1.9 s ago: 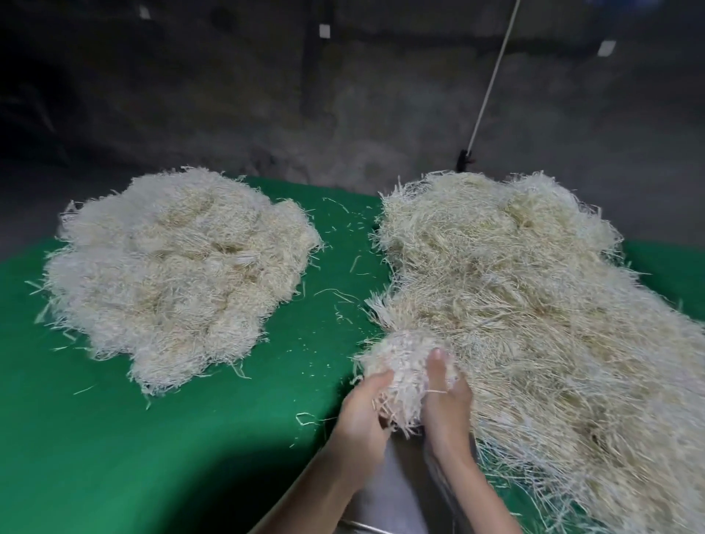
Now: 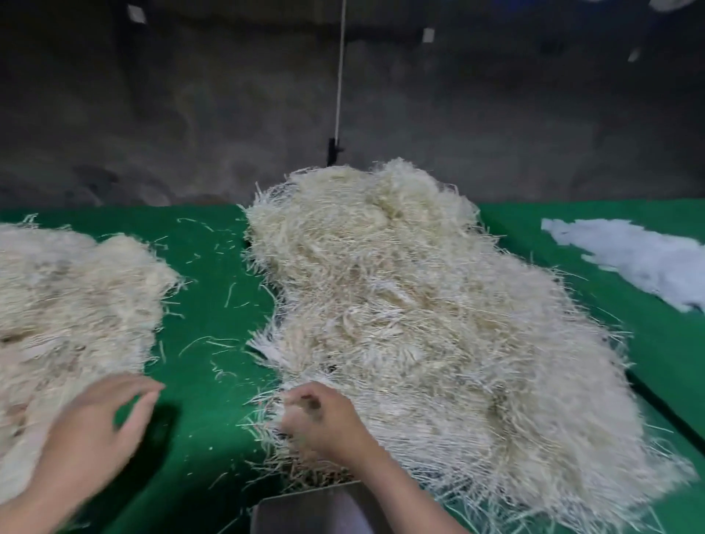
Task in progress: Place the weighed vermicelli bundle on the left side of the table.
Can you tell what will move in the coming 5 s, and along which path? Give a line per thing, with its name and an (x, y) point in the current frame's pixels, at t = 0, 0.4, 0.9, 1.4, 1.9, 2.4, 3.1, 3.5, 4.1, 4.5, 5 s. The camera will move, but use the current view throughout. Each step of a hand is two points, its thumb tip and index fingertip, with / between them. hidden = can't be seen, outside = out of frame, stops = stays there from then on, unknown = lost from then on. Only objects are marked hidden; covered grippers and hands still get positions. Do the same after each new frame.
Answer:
pale vermicelli bundle: hidden hidden hidden (433, 333) (454, 324) (469, 301) (456, 253) (392, 270) (458, 241) (435, 267) (471, 297)
left hand: (143, 409)/(153, 395) (342, 411)/(366, 394) (388, 385)/(403, 369) (419, 349)/(389, 325) (436, 327)/(391, 288) (435, 293)/(406, 294) (427, 220)/(391, 227) (347, 268)/(358, 261) (400, 203)/(414, 206) (381, 205)/(367, 208) (413, 229)/(414, 226)
right hand: (286, 409)/(287, 390) (389, 314)/(397, 252) (451, 336)/(428, 305) (469, 351)/(438, 316) (453, 364)/(459, 270) (533, 222)/(533, 213) (436, 302)/(436, 286) (500, 339)/(482, 322) (447, 365)/(414, 336) (468, 328)/(452, 307) (471, 244)/(406, 265)

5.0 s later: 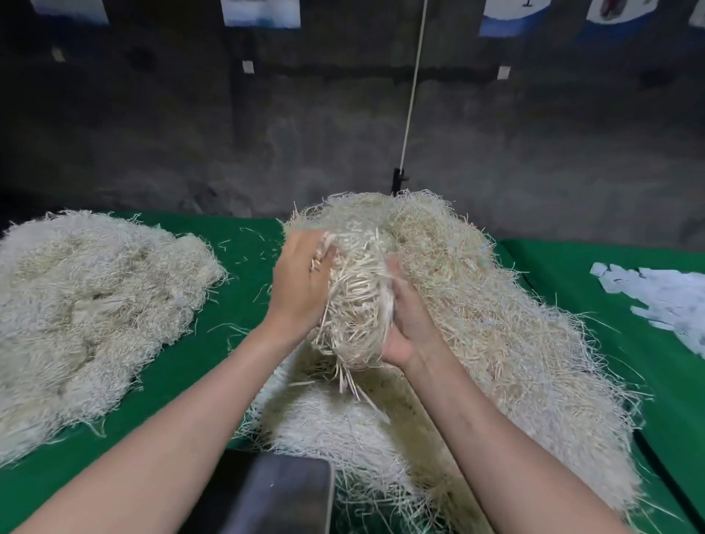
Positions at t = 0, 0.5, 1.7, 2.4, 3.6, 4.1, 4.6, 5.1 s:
pale vermicelli bundle: (355, 295) (228, 428) (226, 527) (231, 524) (227, 447) (260, 429) (277, 420) (283, 405)
left hand: (332, 240)/(341, 239) (233, 403)/(236, 405) (175, 488)/(184, 453) (183, 460)/(185, 446) (234, 389)/(247, 413) (251, 348)/(266, 388) (280, 333)/(286, 342) (267, 377)/(293, 390)
right hand: (368, 256)/(331, 269) (214, 418)/(272, 369) (284, 510)/(298, 471) (297, 512)/(290, 454) (177, 475)/(216, 399) (261, 367)/(249, 394) (258, 349)/(267, 322) (291, 362)/(282, 384)

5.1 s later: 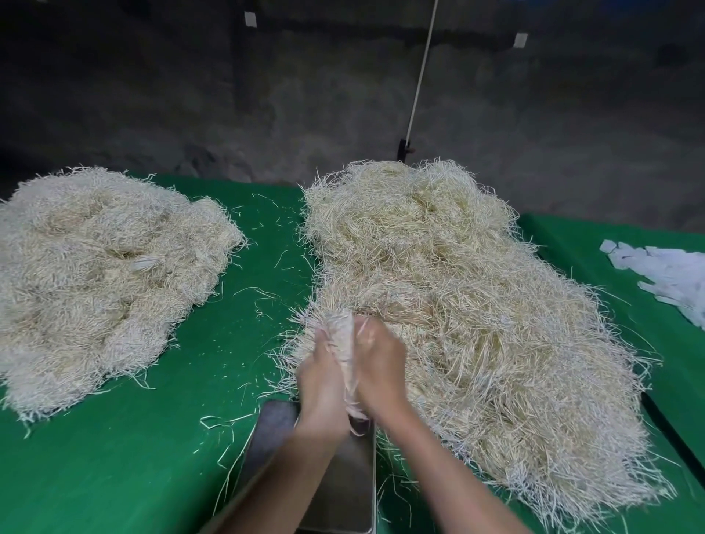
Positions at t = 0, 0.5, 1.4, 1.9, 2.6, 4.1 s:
pale vermicelli bundle: (342, 358) (337, 353) (346, 359) (361, 390) (360, 352) (362, 381)
left hand: (324, 332)/(346, 345) (328, 324)/(338, 336) (342, 301)/(353, 328) (371, 328)/(380, 346) (335, 291)/(362, 303) (375, 306)/(362, 321)
right hand: (353, 318)/(344, 337) (356, 345)/(340, 371) (359, 331)/(350, 359) (345, 309)/(336, 314) (376, 326)/(363, 353) (343, 351)/(352, 333)

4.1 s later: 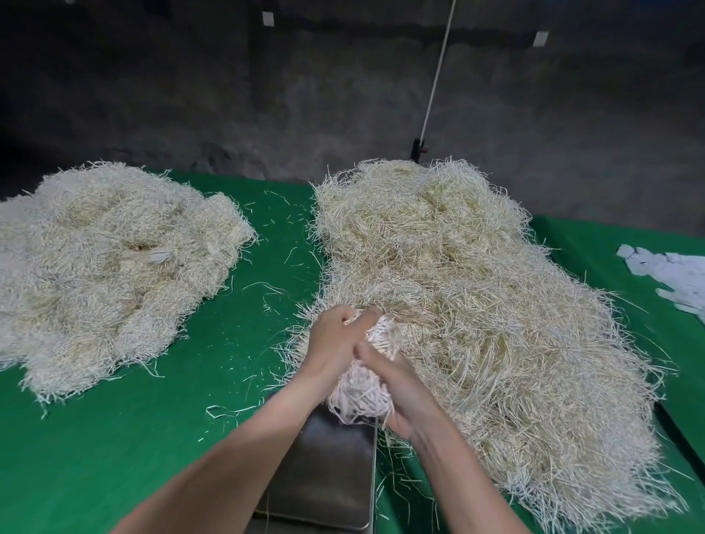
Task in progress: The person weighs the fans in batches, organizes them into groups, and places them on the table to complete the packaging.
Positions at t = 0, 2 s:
pale vermicelli bundle: (363, 377) (167, 312)
left hand: (378, 302)/(366, 317) (168, 324)/(149, 315)
right hand: (343, 345)/(355, 329) (198, 329)/(216, 328)

